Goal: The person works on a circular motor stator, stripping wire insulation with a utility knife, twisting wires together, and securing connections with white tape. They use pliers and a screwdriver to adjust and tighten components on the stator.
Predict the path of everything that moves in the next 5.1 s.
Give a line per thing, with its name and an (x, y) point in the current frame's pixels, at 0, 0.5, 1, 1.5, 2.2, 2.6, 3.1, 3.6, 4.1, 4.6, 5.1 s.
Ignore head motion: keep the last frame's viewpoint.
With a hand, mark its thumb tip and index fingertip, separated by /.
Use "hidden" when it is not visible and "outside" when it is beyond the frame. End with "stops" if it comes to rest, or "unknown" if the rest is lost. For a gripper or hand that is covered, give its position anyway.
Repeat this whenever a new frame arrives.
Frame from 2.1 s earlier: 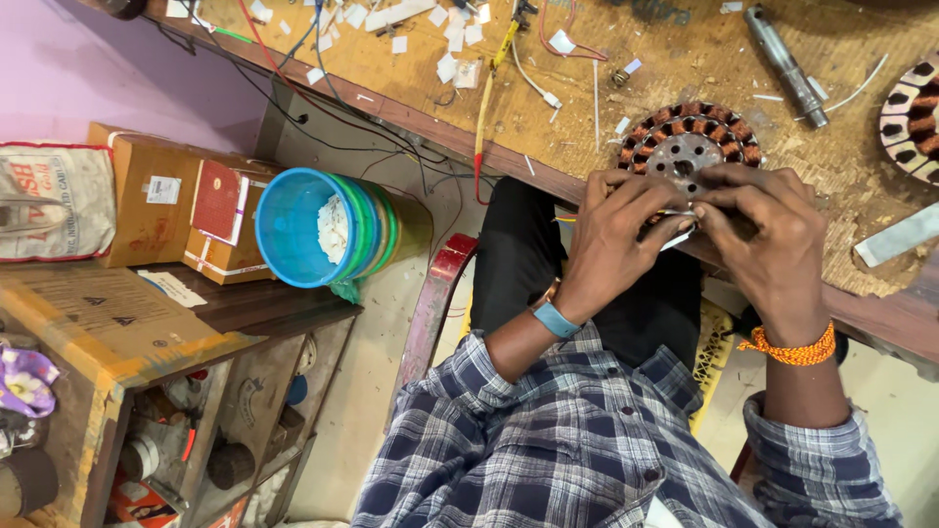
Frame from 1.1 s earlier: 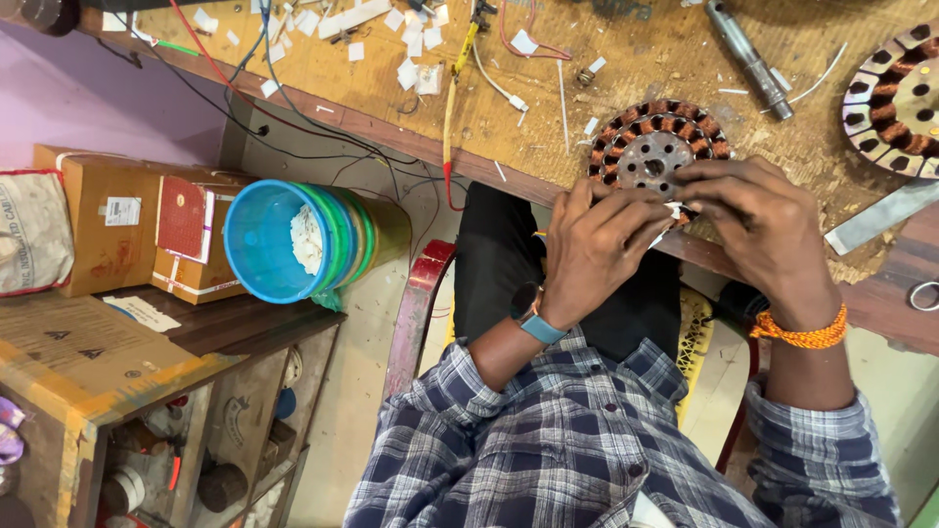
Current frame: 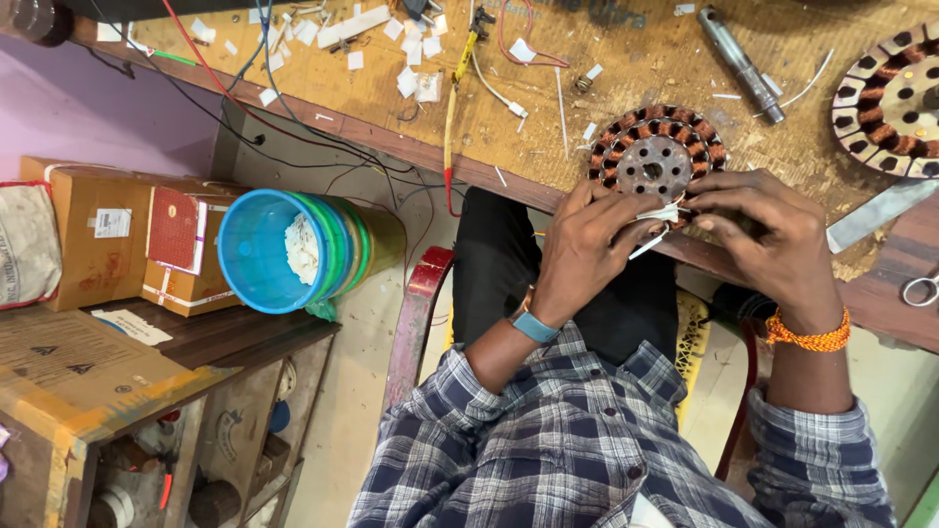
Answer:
copper-wound motor stator: (656, 167) (652, 164) (653, 172) (654, 174) (656, 183) (650, 185) (647, 184) (646, 180) (648, 174) (653, 172) (656, 174)
bunch of lead wires with white sleeves: (663, 214) (663, 211) (662, 220) (665, 224) (666, 229) (658, 237) (654, 229) (658, 227) stops
left hand: (654, 229)/(655, 200) (648, 226)/(648, 205) (644, 233)/(646, 209) (644, 237)/(648, 215) (648, 244)/(645, 226) (641, 246)/(653, 220) (636, 241)/(643, 220) (622, 236)/(639, 220) (624, 228)/(645, 215) (638, 233)/(647, 218) (636, 237)/(646, 222)
right hand: (700, 215)/(698, 198) (680, 234)/(680, 209) (674, 233)/(681, 223) (692, 233)/(691, 228) (696, 232)/(693, 228) (682, 238)/(685, 230) (670, 239)/(674, 225) (677, 223)/(672, 204) (678, 215)/(671, 202) (682, 212)/(674, 196) (679, 217)/(676, 204)

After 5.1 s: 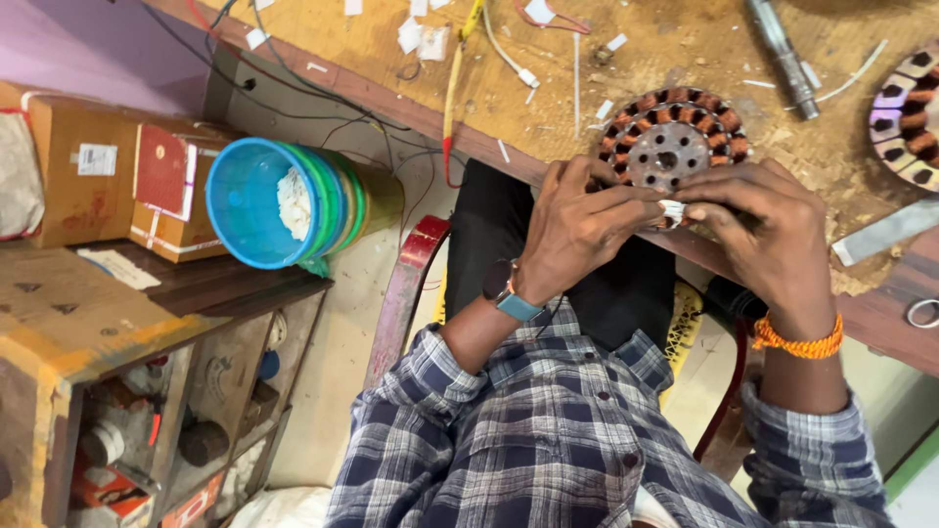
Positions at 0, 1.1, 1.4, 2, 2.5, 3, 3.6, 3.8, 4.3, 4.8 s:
bunch of lead wires with white sleeves: (672, 210) (644, 201) (642, 204) (642, 200) (651, 198) (645, 204) (645, 208) (651, 207) (667, 205) (662, 201)
left hand: (643, 224)/(655, 209) (621, 220)/(618, 175) (628, 226)/(615, 199) (630, 203)/(620, 185) (631, 201)/(628, 182) (622, 217)/(622, 195) (628, 222)/(630, 182) (642, 232)/(661, 190) (637, 220)/(652, 199) (635, 216)/(650, 195)
right hand: (690, 204)/(689, 191) (671, 207)/(673, 197) (669, 209)/(670, 199) (662, 205)/(670, 197) (664, 208)/(675, 195) (662, 210)/(670, 195) (663, 212)/(669, 198) (666, 212)/(670, 200) (698, 203)/(694, 193) (705, 210)/(705, 193)

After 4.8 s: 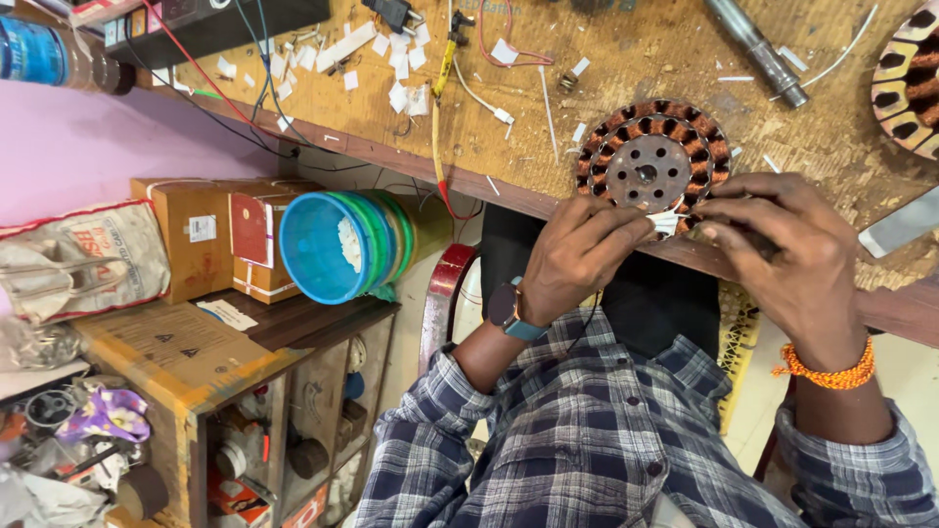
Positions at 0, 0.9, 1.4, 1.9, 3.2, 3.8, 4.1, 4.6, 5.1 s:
left hand: (638, 241)/(647, 220) (643, 245)/(652, 212) (639, 249)/(653, 217) (648, 246)/(637, 225) (658, 239)/(645, 218) (660, 234)/(645, 225) (653, 235)/(646, 225) (644, 242)/(637, 232) (642, 238)/(649, 225)
right hand: (715, 227)/(712, 211) (680, 242)/(697, 220) (686, 246)/(690, 225) (721, 235)/(722, 219) (727, 208)/(730, 212) (688, 229)/(708, 224) (683, 223)/(701, 224) (678, 226)/(703, 231) (687, 220)/(706, 221)

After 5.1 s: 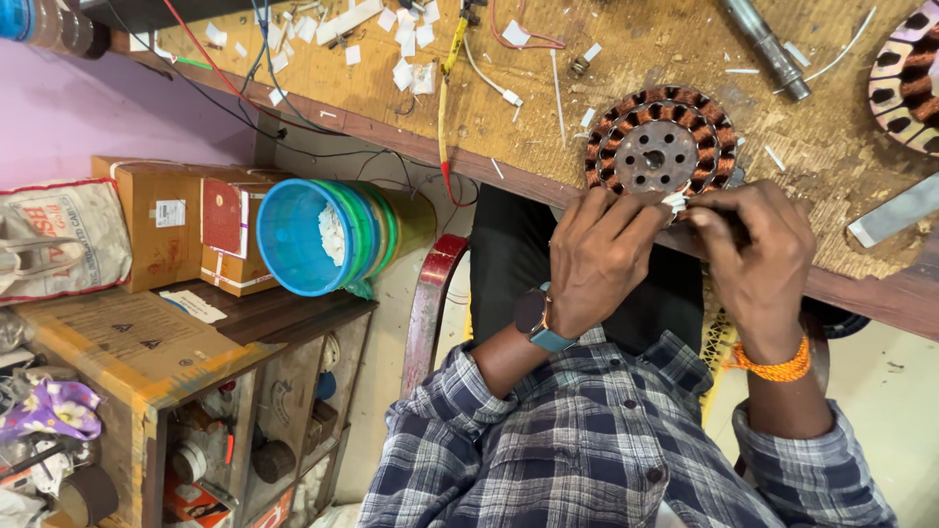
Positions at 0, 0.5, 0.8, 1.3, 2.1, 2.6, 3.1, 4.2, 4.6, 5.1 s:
copper-wound motor stator: (659, 155) (657, 158) (657, 157) (648, 165) (648, 162) (655, 162) (667, 161) (688, 168) (678, 168) (685, 164)
bunch of lead wires with white sleeves: (673, 202) (673, 206) (672, 204) (664, 209) (664, 203) (665, 204) (672, 210) (682, 221) (663, 222) (673, 223)
left hand: (649, 224)/(658, 210) (651, 227)/(665, 208) (650, 226)/(661, 206) (655, 222)/(648, 215) (655, 218)/(646, 211) (659, 219)/(652, 205) (654, 227)/(657, 207) (639, 235)/(656, 220) (644, 238)/(647, 214) (634, 240)/(657, 220)
right hand: (691, 208)/(709, 210) (713, 199)/(691, 181) (709, 204)/(685, 182) (696, 220)/(685, 195) (691, 219)/(682, 184) (681, 216)/(682, 193) (679, 220)/(692, 196) (691, 225)/(699, 206) (687, 230)/(689, 215) (687, 213)/(681, 200)

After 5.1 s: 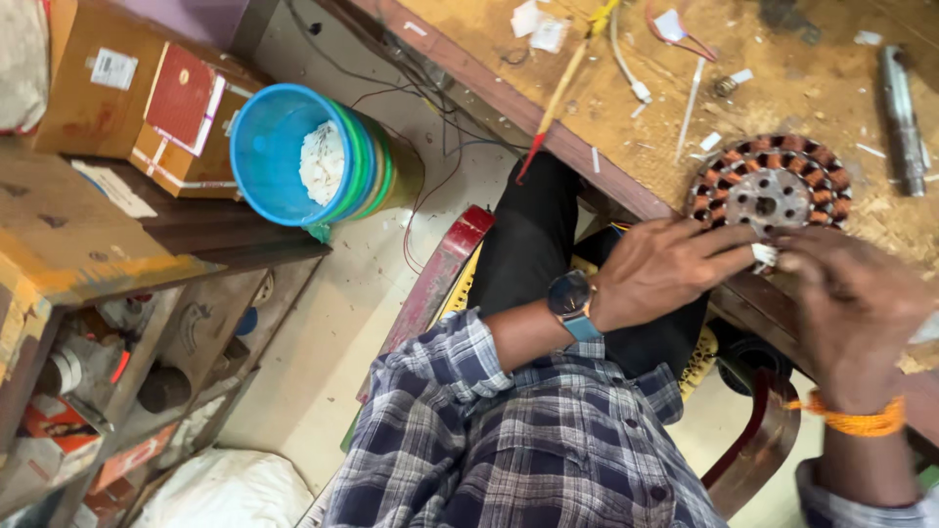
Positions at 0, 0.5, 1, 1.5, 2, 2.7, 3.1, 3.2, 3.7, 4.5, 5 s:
copper-wound motor stator: (767, 202) (790, 205) stops
bunch of lead wires with white sleeves: (763, 254) (764, 247) (778, 241) (808, 270) (791, 261) (794, 261) (796, 262) (797, 262) (803, 263) (794, 259) (793, 252)
white cable tie: (690, 110) (687, 112) (831, 72) (818, 352) (743, 317) (743, 303) (738, 297) (736, 298) (762, 270) (805, 229) (799, 217)
left hand: (712, 261)/(748, 246) (712, 250)/(742, 240) (734, 238)/(749, 229) (780, 270)/(789, 253) (765, 258)/(766, 246) (769, 259)/(774, 247) (769, 258)/(776, 247) (769, 259)/(775, 247) (775, 260)/(780, 246) (774, 259)/(787, 245) (776, 262)/(777, 239)
right hand: (788, 248)/(791, 233) (725, 68)/(692, 56) (850, 138)/(852, 109) (816, 409)/(837, 405) (722, 374)/(746, 368) (712, 354)/(737, 349) (704, 345)/(723, 341) (704, 346)/(722, 341) (724, 314)/(746, 309) (820, 267)/(828, 260) (810, 252)/(822, 238)

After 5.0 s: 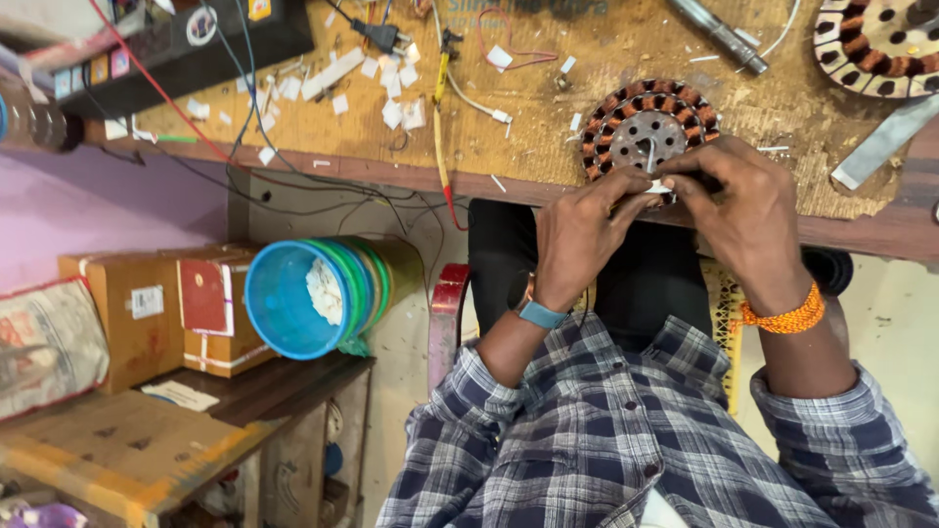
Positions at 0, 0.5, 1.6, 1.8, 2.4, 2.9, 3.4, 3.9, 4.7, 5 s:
white cable tie: (650, 157) (657, 162) (658, 166) (677, 169) (667, 188) (660, 171) (666, 176) (677, 193) hidden hidden
right hand: (672, 181)/(674, 165) (688, 156)/(667, 128) (698, 151)/(681, 132) (721, 153)/(717, 138) (674, 181)/(665, 166) (692, 167)/(666, 151) (693, 175)/(668, 161) (694, 179)/(667, 166) (675, 213)/(663, 189) (688, 197)/(693, 194)

